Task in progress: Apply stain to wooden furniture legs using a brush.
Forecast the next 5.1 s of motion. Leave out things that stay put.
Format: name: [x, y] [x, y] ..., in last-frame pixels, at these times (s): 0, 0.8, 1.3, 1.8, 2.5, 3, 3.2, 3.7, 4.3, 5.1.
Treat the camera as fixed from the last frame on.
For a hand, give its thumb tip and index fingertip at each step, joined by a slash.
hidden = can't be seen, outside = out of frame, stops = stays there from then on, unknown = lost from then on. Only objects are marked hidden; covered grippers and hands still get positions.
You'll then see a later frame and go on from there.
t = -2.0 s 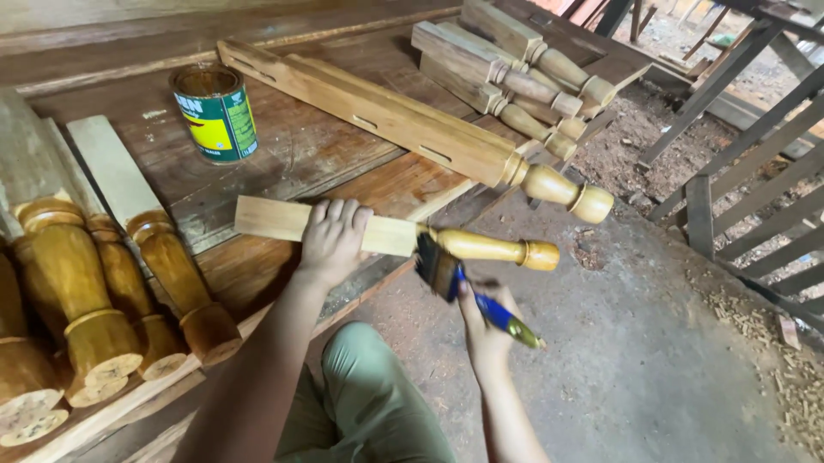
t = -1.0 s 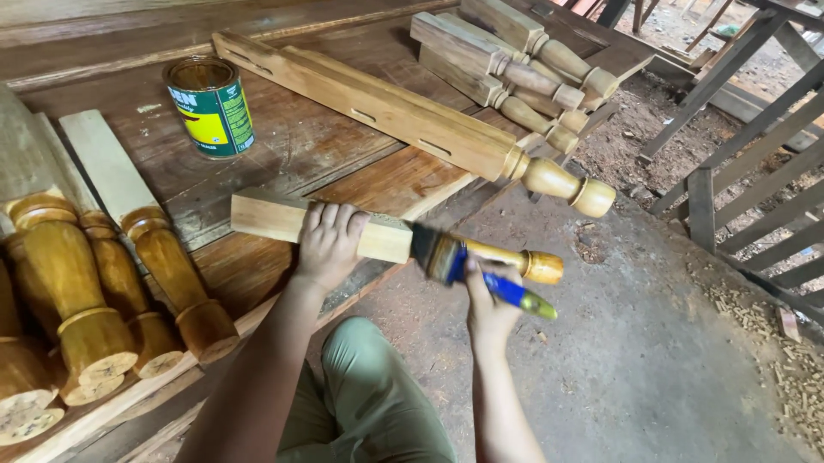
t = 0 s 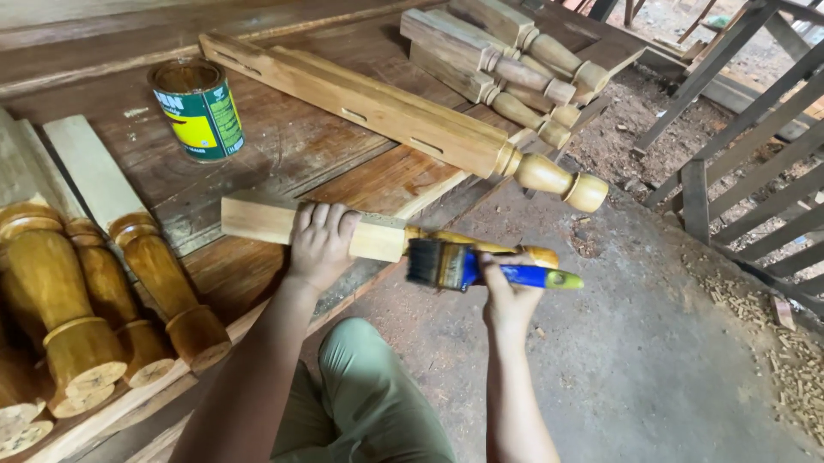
blue-handled paintbrush: [487, 270] [487, 247] [445, 318] [490, 227] [468, 204] [476, 210] [490, 191] [458, 186] [463, 285] [458, 285]
left hand: [354, 232]/[356, 215] [365, 245]/[356, 203] [365, 250]/[356, 200] [363, 246]/[355, 208] [350, 244]/[355, 224] [347, 241]/[353, 226] [346, 241]/[353, 226] [347, 244]/[352, 227] [361, 236]/[359, 210] [363, 256]/[364, 196]
right hand: [487, 257]/[497, 262] [478, 234]/[487, 252] [435, 296]/[447, 303] [483, 210]/[492, 219] [462, 196]/[471, 198] [469, 198]/[482, 207] [481, 178]/[493, 188] [452, 176]/[462, 184] [454, 271]/[462, 284] [444, 263]/[456, 269]

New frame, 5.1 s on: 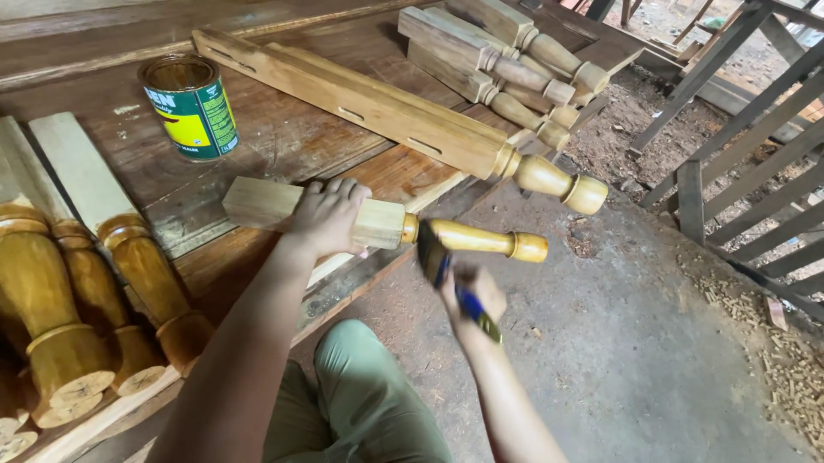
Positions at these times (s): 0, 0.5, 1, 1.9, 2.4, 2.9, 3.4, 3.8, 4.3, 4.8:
blue-handled paintbrush: [457, 286] [476, 249] [443, 323] [490, 257] [482, 269] [557, 273] [446, 277] [608, 285] [667, 335] [547, 252]
short turned wooden leg: [388, 224] [389, 220] [384, 217] [386, 220] [387, 219] [385, 219] [387, 230] [388, 240] [394, 251] [385, 257]
left hand: [361, 256]/[361, 196] [361, 243]/[371, 199] [371, 240]/[370, 201] [376, 249]/[373, 195] [376, 248]/[373, 192] [376, 247]/[371, 198] [372, 247]/[370, 217] [377, 242]/[377, 226] [369, 245]/[376, 231] [354, 262]/[372, 222]
right hand: [443, 264]/[455, 270] [458, 236]/[467, 245] [429, 308]/[443, 328] [479, 250]/[484, 260] [472, 264]/[472, 271] [545, 259]/[541, 271] [433, 274]/[448, 279] [601, 268]/[607, 273] [663, 314]/[678, 324] [544, 247]/[559, 237]

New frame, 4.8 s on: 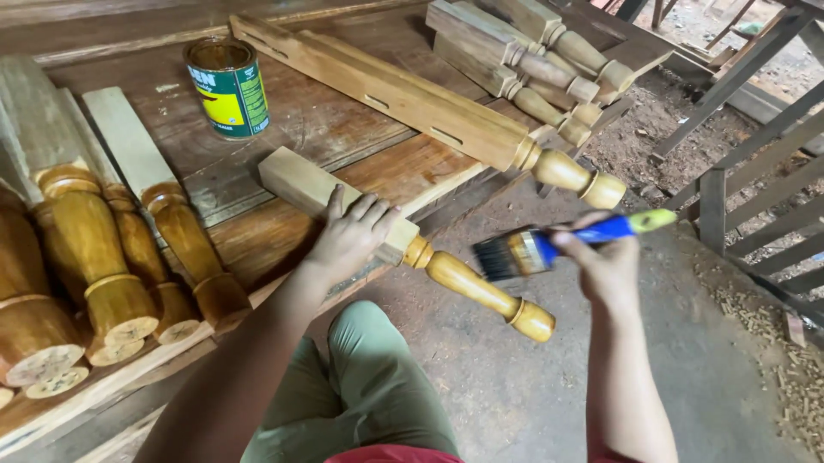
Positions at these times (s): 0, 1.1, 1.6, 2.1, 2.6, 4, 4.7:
blue-handled paintbrush: [564, 242] [504, 245] [625, 253] [603, 282] [598, 311] [644, 270] [629, 76]
short turned wooden leg: [403, 240] [400, 243] [343, 212] [159, 194] [122, 183] [130, 166] [130, 166]
short turned wooden leg: [556, 35] [556, 35] [556, 35] [556, 35] [556, 35] [556, 35] [543, 20]
left hand: [373, 244]/[393, 206] [368, 237]/[396, 209] [320, 198]/[344, 183] [144, 161]/[182, 154] [121, 145]/[114, 142] [262, 180]/[265, 178] [438, 195]/[453, 171]
right hand: [561, 236]/[577, 227] [503, 253]/[508, 246] [631, 262]/[638, 257] [604, 277]/[608, 276] [618, 291]/[604, 294] [640, 242]/[637, 240] [602, 90]/[632, 92]

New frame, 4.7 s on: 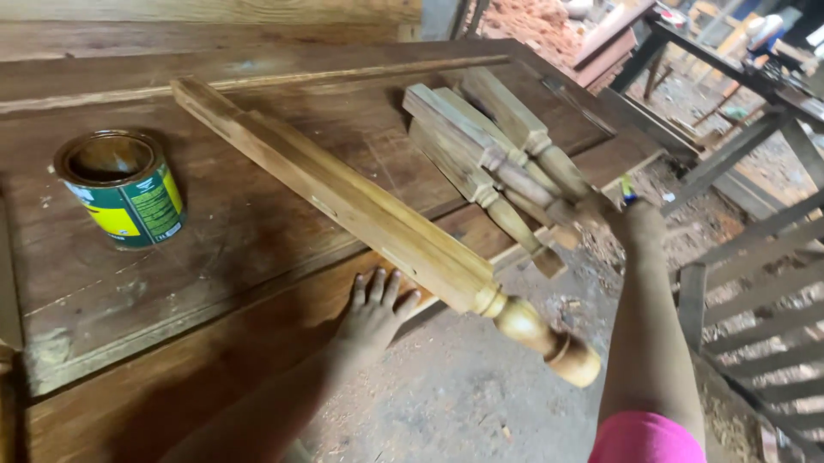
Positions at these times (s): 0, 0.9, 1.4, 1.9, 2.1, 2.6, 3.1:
blue-handled paintbrush: [628, 197] [554, 229] [534, 302] [512, 353] [481, 372] [454, 412] [469, 462]
short turned wooden leg: [538, 141] [486, 150] [432, 205] [408, 259] [399, 271] [390, 269] [306, 333]
left hand: [394, 317]/[416, 289] [404, 312]/[423, 286] [398, 319]/[418, 283] [402, 313]/[405, 273] [402, 291]/[385, 258] [454, 296]/[442, 280] [390, 358]/[381, 347]
right hand: [597, 207]/[630, 212] [508, 198]/[523, 197] [501, 282]/[514, 279] [477, 365]/[515, 355] [461, 381]/[494, 369] [433, 401]/[468, 385] outside/[459, 417]

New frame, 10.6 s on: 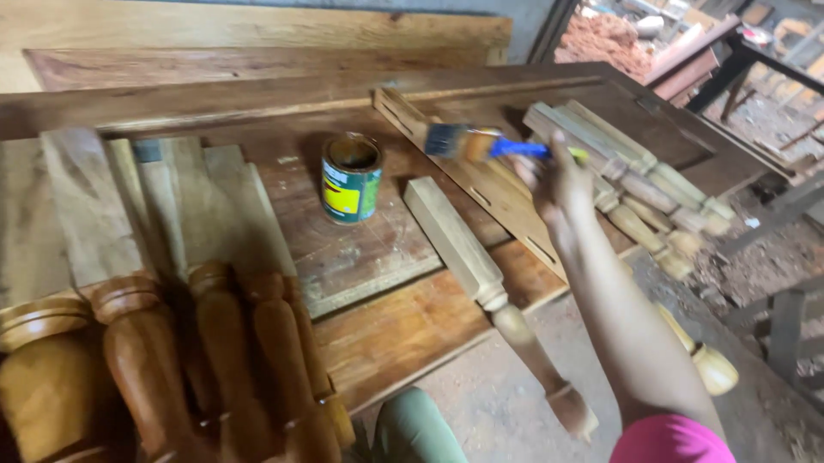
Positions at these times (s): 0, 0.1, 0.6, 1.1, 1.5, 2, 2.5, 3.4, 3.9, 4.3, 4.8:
blue-handled paintbrush: [502, 147] [530, 176] [646, 301] [631, 377] [617, 340] [645, 380] [598, 320] [609, 375] [611, 325] [616, 369] [579, 319]
short turned wooden leg: [492, 298] [492, 298] [492, 298] [469, 292] [471, 286] [478, 287] [480, 295] [460, 306] [468, 301] stops
right hand: [559, 133]/[550, 140] [595, 173]/[567, 178] [712, 310]/[692, 312] [674, 396]/[654, 388] [644, 344]/[658, 343] [665, 380]/[686, 374] [621, 321]/[636, 316] [626, 376]/[646, 370] [631, 320]/[651, 319] [625, 370]/[648, 363] [605, 315]/[622, 312]

